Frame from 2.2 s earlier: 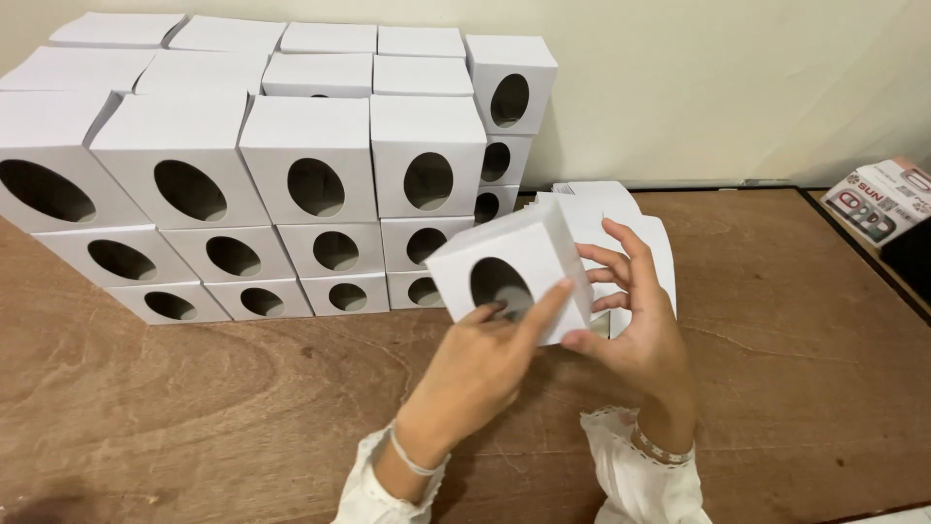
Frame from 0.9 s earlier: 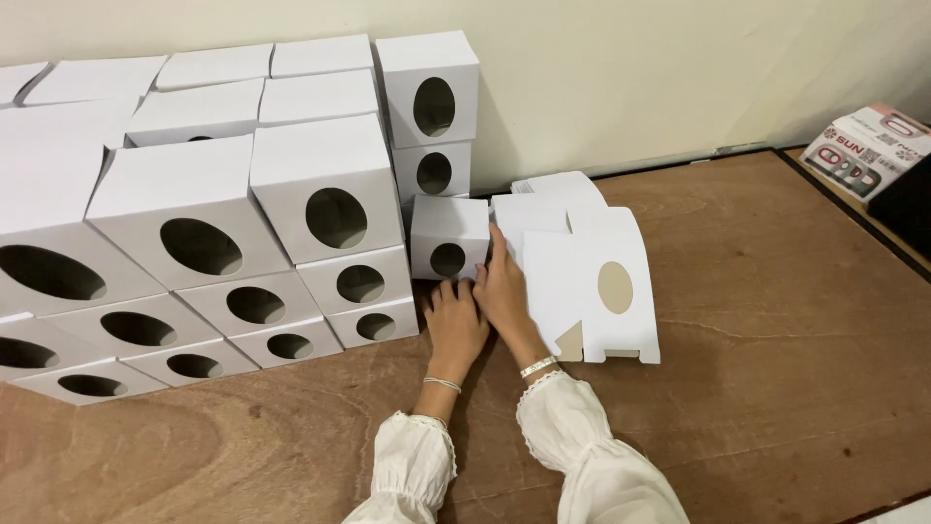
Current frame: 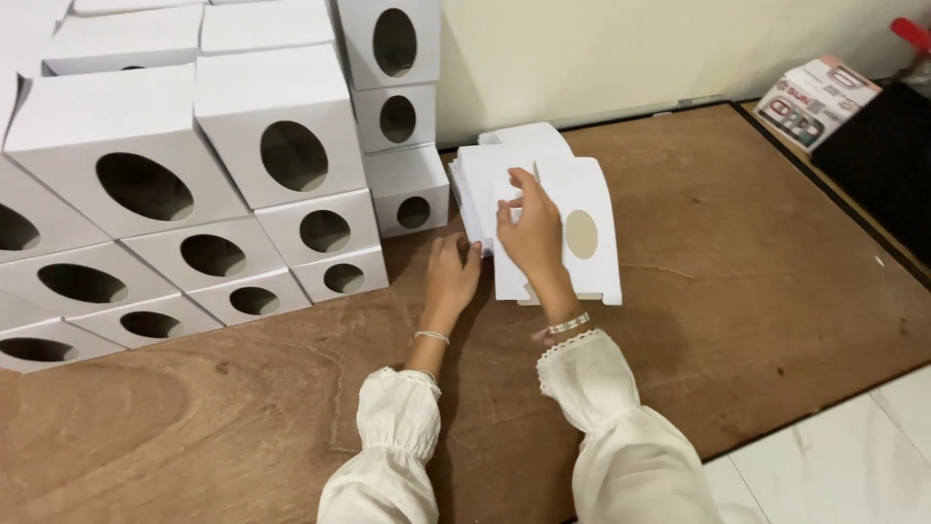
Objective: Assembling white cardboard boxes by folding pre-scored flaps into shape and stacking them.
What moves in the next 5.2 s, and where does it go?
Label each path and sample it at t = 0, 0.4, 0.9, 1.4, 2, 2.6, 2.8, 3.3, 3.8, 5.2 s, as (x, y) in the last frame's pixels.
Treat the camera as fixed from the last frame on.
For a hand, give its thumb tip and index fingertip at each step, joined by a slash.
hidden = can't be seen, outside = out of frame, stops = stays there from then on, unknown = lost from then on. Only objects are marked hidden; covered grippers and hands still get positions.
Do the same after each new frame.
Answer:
white foldable box blank with oval window: (560, 233) (555, 248) (545, 225) (368, 400) (417, 287) (418, 244) (401, 251) (401, 298) (385, 249) (366, 240)
left hand: (475, 243)/(461, 237) (528, 271)/(517, 279) (538, 273)/(518, 229) (264, 476)/(355, 239) (366, 324)/(362, 293) (279, 258)/(307, 275) (270, 259)/(291, 282) (247, 387)/(300, 261) (424, 352)/(380, 222) (415, 293)/(373, 220)
right hand: (504, 208)/(510, 171) (546, 259)/(564, 240) (537, 251)/(588, 215) (462, 430)/(403, 280) (523, 316)/(478, 263) (562, 202)/(549, 257) (551, 205)/(538, 263) (578, 244)/(587, 293) (577, 270)/(583, 213) (416, 291)/(422, 306)

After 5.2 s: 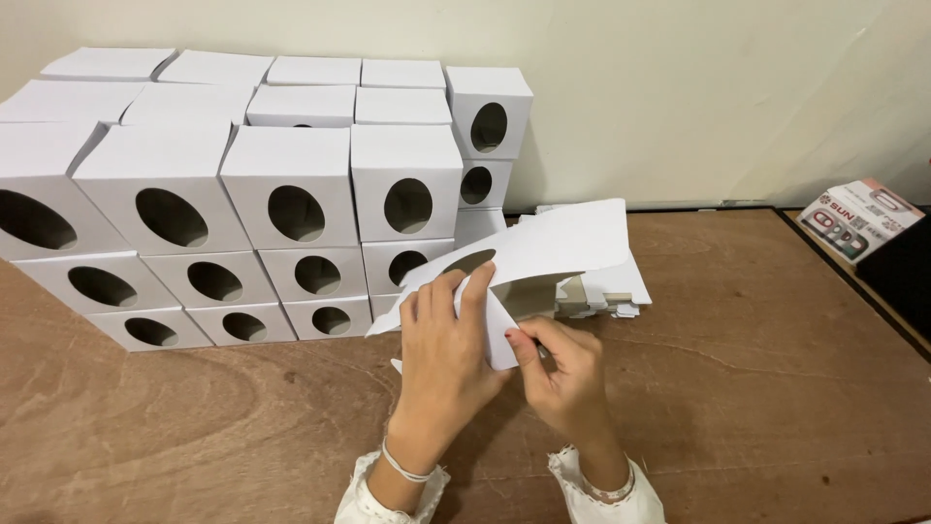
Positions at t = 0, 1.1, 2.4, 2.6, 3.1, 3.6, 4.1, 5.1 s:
white foldable box blank with oval window: (502, 284) (557, 308) (535, 315) (507, 328) (488, 326) (499, 356) (489, 372) (536, 388)
left hand: (502, 335)/(487, 269) (529, 367)/(428, 245) (529, 382)/(521, 298) (506, 358)/(487, 359) (496, 356)/(479, 366) (500, 354)/(486, 359) (517, 373)/(498, 366) (529, 360)/(514, 313)
right hand: (513, 333)/(512, 347) (592, 338)/(611, 352) (513, 332)/(509, 336) (503, 344)/(501, 347) (546, 331)/(535, 335) (531, 349)/(543, 356) (520, 354)/(522, 360) (550, 367)/(577, 320)

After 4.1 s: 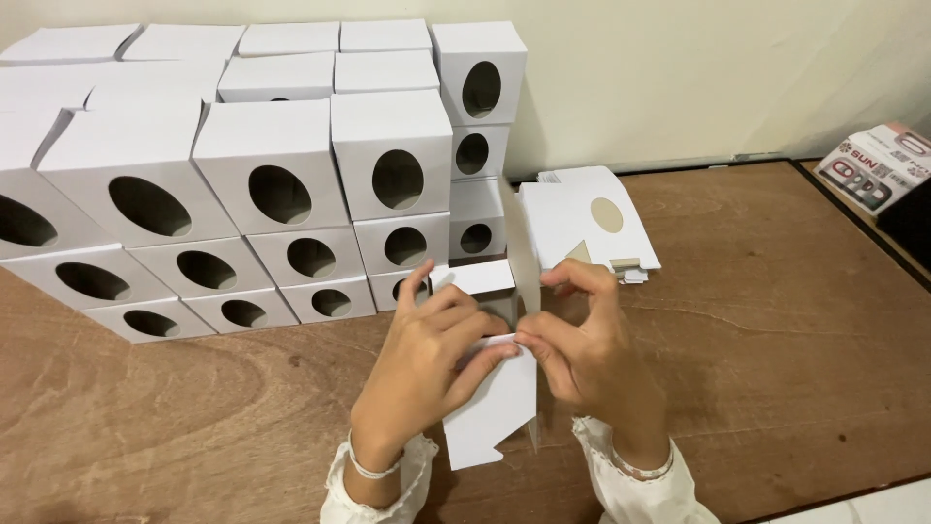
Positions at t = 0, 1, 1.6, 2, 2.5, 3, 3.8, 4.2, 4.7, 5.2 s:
white foldable box blank with oval window: (490, 349) (538, 362) (544, 382) (521, 381) (517, 399) (514, 399) (502, 335) (529, 312) (521, 331) (504, 421)
left hand: (520, 350)/(500, 342) (531, 337)/(513, 287) (555, 360)/(524, 310) (536, 349)/(524, 355) (516, 347)/(495, 355) (493, 326)/(463, 345) (424, 276)/(392, 254) (528, 330)/(524, 266) (530, 359)/(522, 321) (487, 274)/(476, 301)
right hand: (522, 329)/(525, 335) (555, 341)/(582, 290) (562, 347)/(579, 302) (548, 342)/(540, 352) (561, 332)/(552, 342) (555, 317)/(565, 320) (519, 341)/(514, 263) (536, 343)/(580, 232) (573, 340)/(554, 317) (514, 262)/(504, 280)

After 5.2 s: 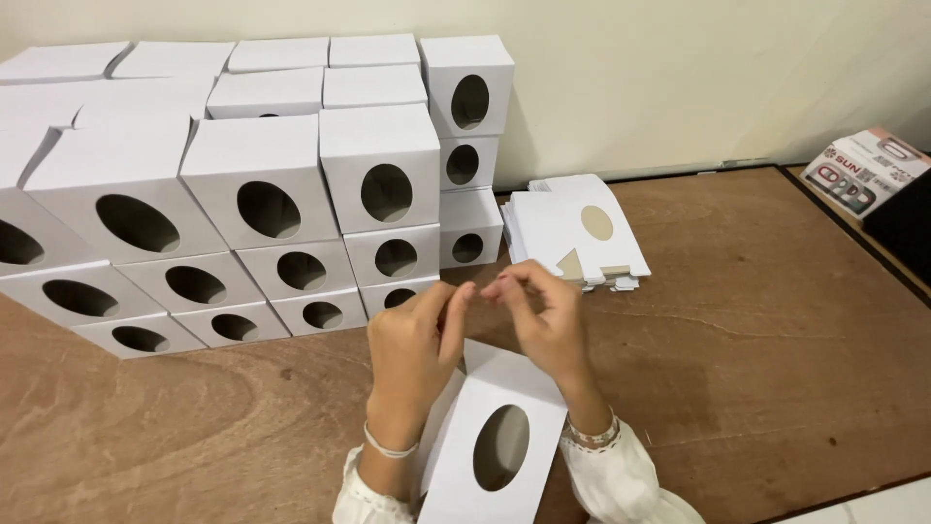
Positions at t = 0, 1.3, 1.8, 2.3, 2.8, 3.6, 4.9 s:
white foldable box blank with oval window: (490, 434) (488, 382) (497, 355) (493, 382) (524, 341) (509, 338) (528, 422)
left hand: (472, 288)/(462, 314) (493, 377)/(477, 373) (477, 433)/(462, 323) (520, 495)/(476, 378) (508, 425)/(477, 305) (415, 417)/(411, 263) (430, 400)/(422, 426)
right hand: (498, 275)/(489, 292) (530, 386)/(491, 310) (550, 428)/(533, 422) (560, 368)/(554, 354) (631, 338)/(569, 328) (604, 476)/(697, 302) (654, 380)/(636, 398)

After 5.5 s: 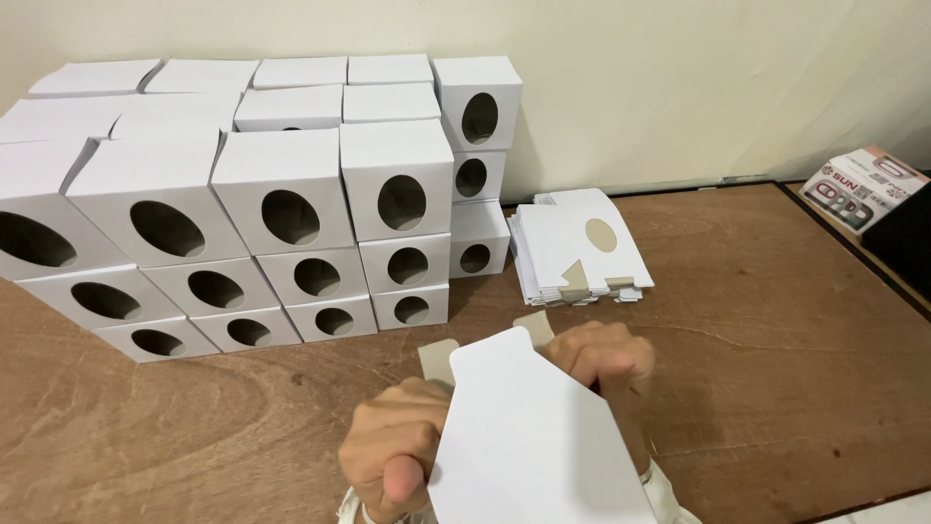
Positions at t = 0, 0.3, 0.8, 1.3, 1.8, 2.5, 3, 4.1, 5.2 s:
white foldable box blank with oval window: (527, 437) (544, 421) (517, 356) (500, 321) (468, 347) (483, 330) (501, 319) (524, 378) (515, 381)
left hand: (400, 481)/(421, 477) (445, 408)/(473, 405) (542, 423)/(514, 326) (516, 368)/(496, 346) (493, 378)/(484, 360) (477, 375)/(470, 356) (474, 345)/(488, 320) (524, 378)/(520, 389) (493, 409)/(442, 425)
right hand: (615, 365)/(577, 400) (687, 392)/(638, 413) (544, 397)/(562, 348) (521, 360)/(523, 347) (489, 394)/(496, 349) (597, 422)/(594, 254) (522, 369)/(534, 278) (537, 372)/(536, 385) (585, 391)/(589, 413)

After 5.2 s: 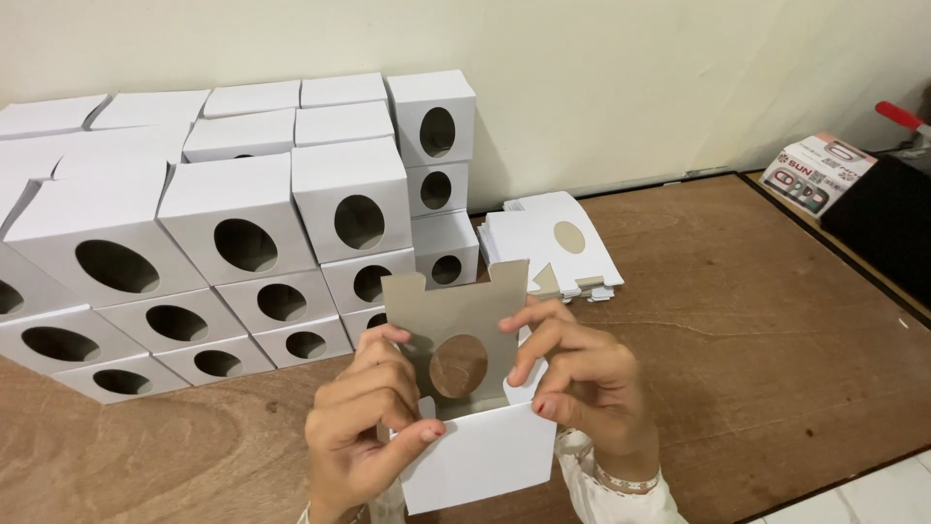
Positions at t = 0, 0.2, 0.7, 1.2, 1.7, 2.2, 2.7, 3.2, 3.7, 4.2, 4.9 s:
white foldable box blank with oval window: (468, 393) (472, 400) (457, 345) (457, 418) (460, 389) (466, 416) (460, 396) (473, 407) (425, 322) (437, 319) (477, 324)
left hand: (446, 423)/(400, 443) (440, 442)/(419, 442) (347, 419)/(351, 382) (411, 388)/(426, 336) (468, 440)/(466, 401) (447, 381)/(454, 380) (392, 385)/(435, 346) (457, 370)/(457, 361) (426, 348)/(427, 312) (416, 365)/(392, 323) (434, 404)/(385, 295)
right hand: (535, 398)/(546, 418) (543, 396)/(548, 414) (542, 390)/(526, 383) (523, 440)/(514, 435) (484, 409)/(461, 366) (487, 378)/(471, 370) (506, 359)/(473, 333) (494, 352)/(477, 314) (453, 377)/(452, 317) (460, 377)/(523, 299) (497, 409)/(531, 256)

